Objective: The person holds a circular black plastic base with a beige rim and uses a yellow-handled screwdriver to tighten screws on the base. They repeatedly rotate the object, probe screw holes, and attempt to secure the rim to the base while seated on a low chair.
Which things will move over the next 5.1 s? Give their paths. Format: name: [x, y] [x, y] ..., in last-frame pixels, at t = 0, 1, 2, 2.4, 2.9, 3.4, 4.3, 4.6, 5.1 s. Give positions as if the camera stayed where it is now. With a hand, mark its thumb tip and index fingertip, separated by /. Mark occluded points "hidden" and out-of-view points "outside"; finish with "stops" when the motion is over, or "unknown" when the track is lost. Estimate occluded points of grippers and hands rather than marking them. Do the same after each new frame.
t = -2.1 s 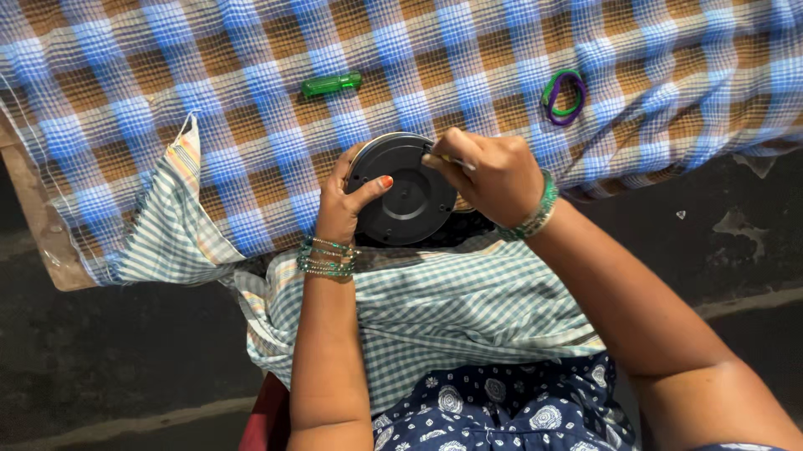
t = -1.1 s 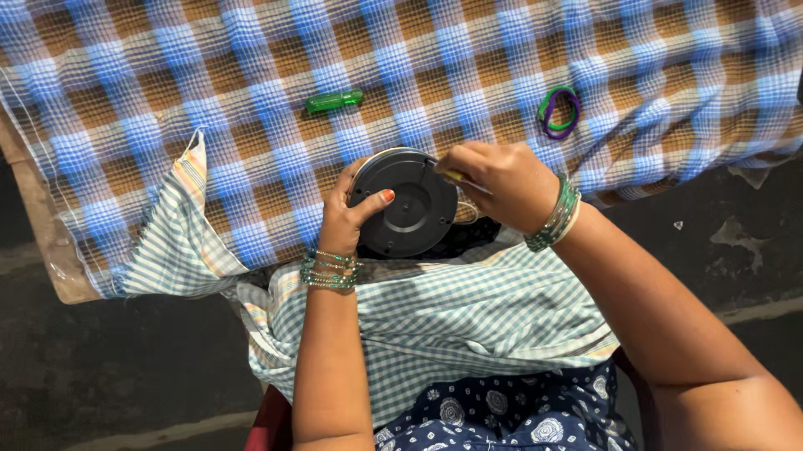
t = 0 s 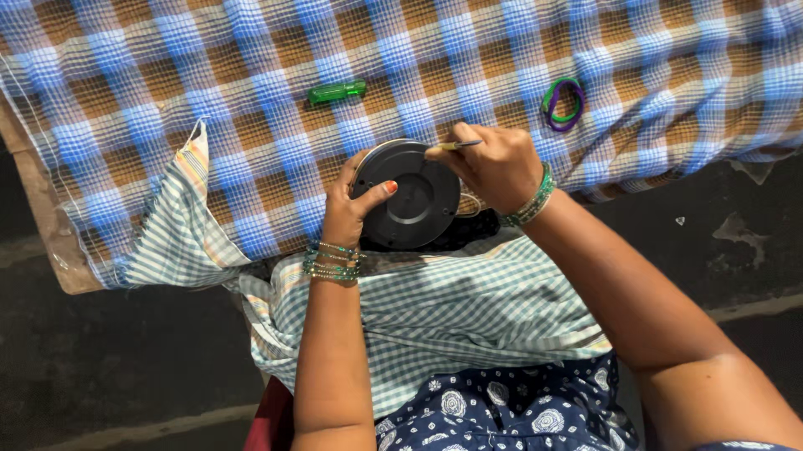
yellow-handled screwdriver: [454, 145] [463, 164] [457, 153] [451, 143] [496, 158] [482, 162] [483, 171] [466, 162] [440, 162]
right hand: [434, 160]/[460, 154] [442, 166]/[445, 153] [443, 158]/[438, 147] [426, 151]/[447, 148] [460, 151]/[459, 137] [455, 162]/[456, 152] [459, 169]/[449, 159] [445, 164]/[448, 155] [419, 147]/[432, 151]

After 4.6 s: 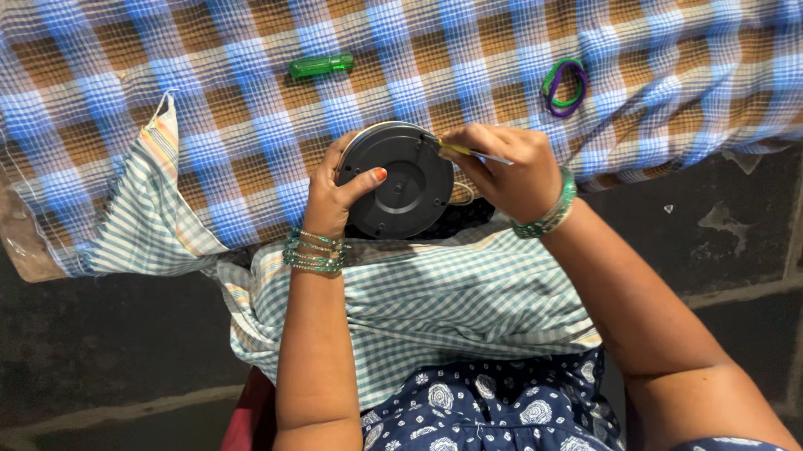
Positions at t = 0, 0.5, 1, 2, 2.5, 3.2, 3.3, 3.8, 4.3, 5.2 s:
yellow-handled screwdriver: [469, 152] [442, 151] [463, 143] [500, 150] [478, 155] [461, 161] [462, 152] [450, 138] [482, 150] [459, 147]
right hand: [446, 153]/[450, 143] [419, 133]/[433, 139] [448, 148]/[441, 134] [464, 141]/[466, 128] [449, 155]/[450, 143] [431, 148]/[444, 141] [432, 142]/[444, 139] [423, 128]/[439, 132] [453, 149]/[457, 134] [429, 137]/[450, 144]

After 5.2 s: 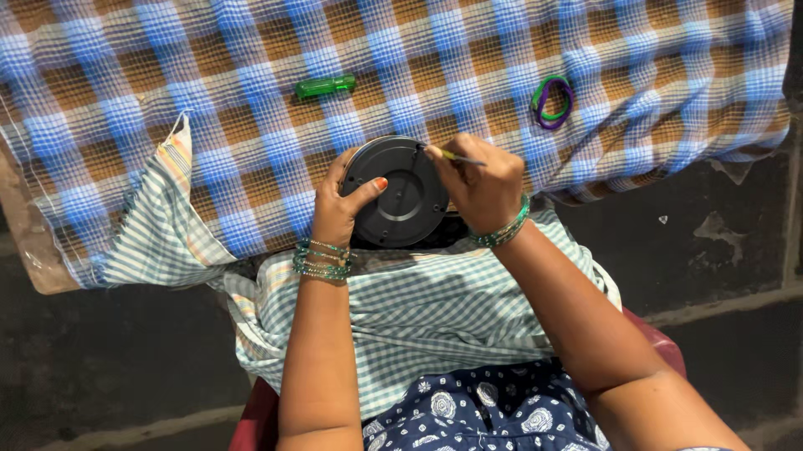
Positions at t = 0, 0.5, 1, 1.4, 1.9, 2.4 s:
round black plastic reel with beige rim: [397, 192] [396, 190] [421, 191] [459, 218] [446, 224] [420, 217]
yellow-handled screwdriver: [455, 158] [524, 144] [488, 150] stops
left hand: [384, 183]/[368, 151] [382, 180]/[364, 149] [429, 217]/[397, 159] [484, 259]/[516, 246] [400, 235]/[398, 198] [394, 221]/[380, 196]
right hand: [427, 149]/[447, 155] [486, 135]/[488, 124] [502, 169]/[493, 140] [510, 201]/[482, 187] [488, 248]/[491, 185] [475, 230]/[481, 186]

